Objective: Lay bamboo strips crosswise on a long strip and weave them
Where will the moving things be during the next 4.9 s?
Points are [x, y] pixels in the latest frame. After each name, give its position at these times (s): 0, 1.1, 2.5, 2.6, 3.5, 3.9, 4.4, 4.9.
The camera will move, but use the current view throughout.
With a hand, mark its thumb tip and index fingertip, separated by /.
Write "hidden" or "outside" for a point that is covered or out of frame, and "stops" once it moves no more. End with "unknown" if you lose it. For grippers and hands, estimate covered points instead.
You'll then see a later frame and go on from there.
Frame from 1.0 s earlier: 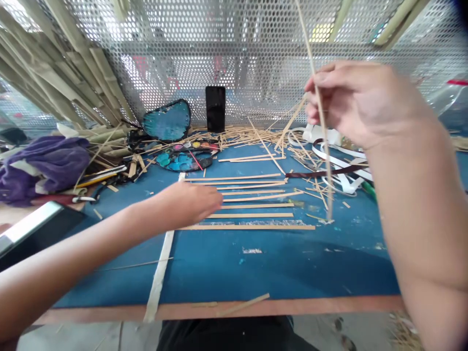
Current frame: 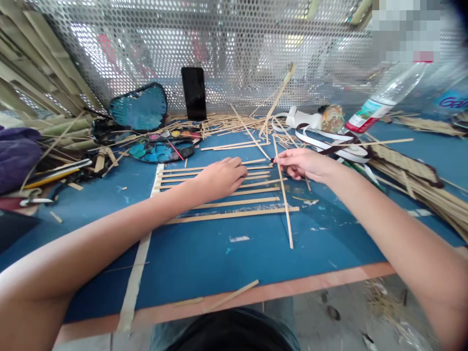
long thin bamboo strip: [283, 190] [298, 190] [279, 202] [278, 201] [276, 202] [272, 201] stops
flat bamboo strip: [233, 214] [232, 203] [228, 204] stops
left hand: [245, 179]/[244, 178] [259, 208]/[252, 211] [251, 187]/[249, 190] [247, 180]/[246, 184] [239, 175]/[238, 178] [245, 178]/[242, 179] [243, 178]/[246, 177] [242, 177]/[247, 177]
right hand: [275, 163]/[276, 164] [282, 154]/[286, 157] [272, 162]/[275, 167] [270, 163]/[273, 167] [272, 163]/[277, 170] [270, 162]/[271, 168] [267, 163]/[268, 168] [267, 164]/[268, 168]

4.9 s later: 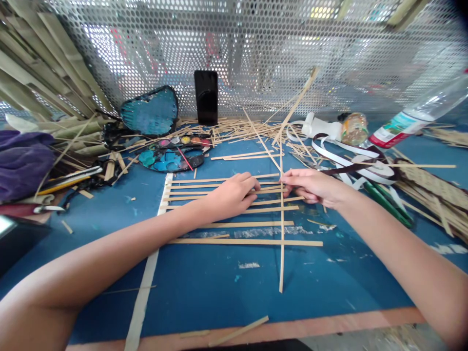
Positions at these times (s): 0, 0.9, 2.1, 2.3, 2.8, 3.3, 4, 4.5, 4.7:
left hand: [254, 194]/[259, 193] [169, 194]/[157, 202] [266, 191]/[259, 189] [267, 190]/[261, 191] [261, 181]/[259, 182] [260, 180]/[258, 181] [262, 179]/[260, 179] [266, 197]/[264, 197] [266, 195]/[263, 197]
right hand: [281, 180]/[282, 184] [280, 184]/[283, 188] [279, 181]/[282, 181] [279, 181]/[282, 182] [281, 180]/[284, 182] [285, 179]/[286, 179] [281, 181]/[277, 174] [279, 183]/[278, 179] [279, 183]/[278, 179]

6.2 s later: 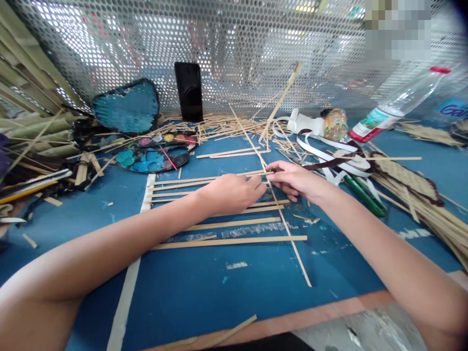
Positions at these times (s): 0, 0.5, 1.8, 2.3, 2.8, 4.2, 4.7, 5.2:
long thin bamboo strip: [283, 216] [281, 215] [265, 218] [243, 210] [227, 210] [181, 223] stops
flat bamboo strip: [227, 241] [227, 241] [227, 241] [229, 248] [218, 239] [201, 248] [209, 248] [180, 248]
left hand: [255, 194]/[253, 191] [256, 193]/[254, 190] [274, 234]/[268, 202] [254, 226]/[245, 197] [236, 227]/[229, 197] [167, 228]/[162, 207] [131, 254]/[129, 250] unknown
right hand: [267, 179]/[265, 172] [272, 177]/[270, 167] [272, 180]/[268, 187] [272, 245]/[271, 243] [270, 235]/[260, 234] [212, 210]/[206, 204] [215, 238]/[205, 229] [203, 256]/[196, 248]

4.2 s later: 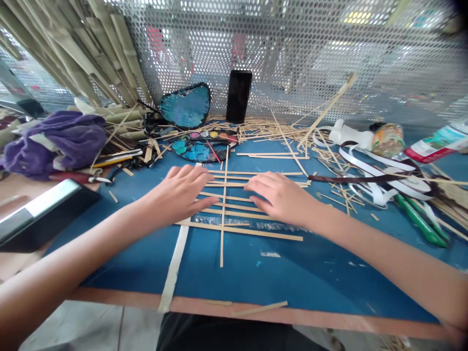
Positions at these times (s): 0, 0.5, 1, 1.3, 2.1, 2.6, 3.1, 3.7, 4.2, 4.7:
long thin bamboo strip: [224, 205] [224, 205] [224, 205] [224, 205] [223, 194] [227, 203] [233, 186] hidden hidden hidden
flat bamboo strip: [238, 230] [245, 232] [218, 227] [236, 226] [273, 216] [262, 260] [285, 228] hidden hidden hidden
bunch of bamboo strips: [245, 193] [245, 193] [245, 193] [245, 193] [239, 182] [231, 188] [232, 186] [244, 201] [305, 167] [314, 180]
left hand: [216, 205]/[210, 188] [187, 218]/[181, 217] unknown
right hand: [252, 199]/[245, 193] [255, 222]/[246, 214] [242, 235]/[234, 229] [262, 230]/[251, 228] [244, 206]/[242, 169] [226, 221]/[227, 181] [236, 196]/[238, 188] [266, 208]/[261, 206] [295, 167]/[301, 165] [282, 168]/[281, 164]

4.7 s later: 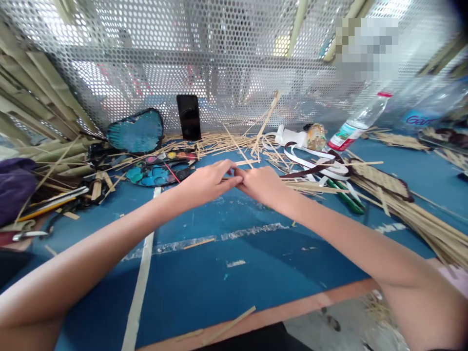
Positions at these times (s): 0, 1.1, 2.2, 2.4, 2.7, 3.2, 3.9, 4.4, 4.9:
bunch of bamboo strips: [271, 181] [232, 162] stops
green utility knife: [346, 196] hidden [215, 233] [187, 239] [197, 240] [202, 254] [202, 239] [205, 242] [201, 263]
left hand: [240, 179]/[236, 176] [217, 178]/[213, 178] [115, 240]/[103, 245] [133, 349]/[110, 349] outside outside outside outside unknown

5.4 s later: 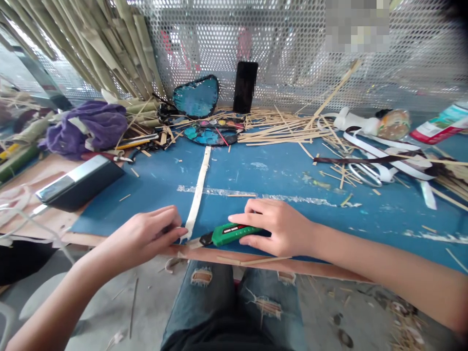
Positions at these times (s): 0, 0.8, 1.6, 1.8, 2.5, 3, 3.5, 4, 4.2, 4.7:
green utility knife: [230, 234] [231, 220] [223, 228] [227, 207] [220, 228] [233, 198] [227, 213] [219, 219] [229, 196] [226, 215]
strip of white tape: [198, 195] [193, 198] [196, 192] [199, 191] [197, 191] [199, 189] [200, 188] stops
left hand: [181, 228]/[170, 236] [175, 270]/[171, 248] [177, 214]/[176, 225] [189, 236]/[182, 224] [179, 207]/[176, 217] [171, 204]/[173, 216] [170, 207]/[171, 219] stops
right hand: [243, 242]/[231, 223] [246, 226]/[234, 207] [234, 234]/[223, 215] [236, 213]/[224, 197] [232, 233]/[219, 215] [242, 207]/[231, 190] [237, 208]/[231, 191] [228, 226]/[222, 207] [238, 198]/[234, 184] [231, 223]/[228, 204]

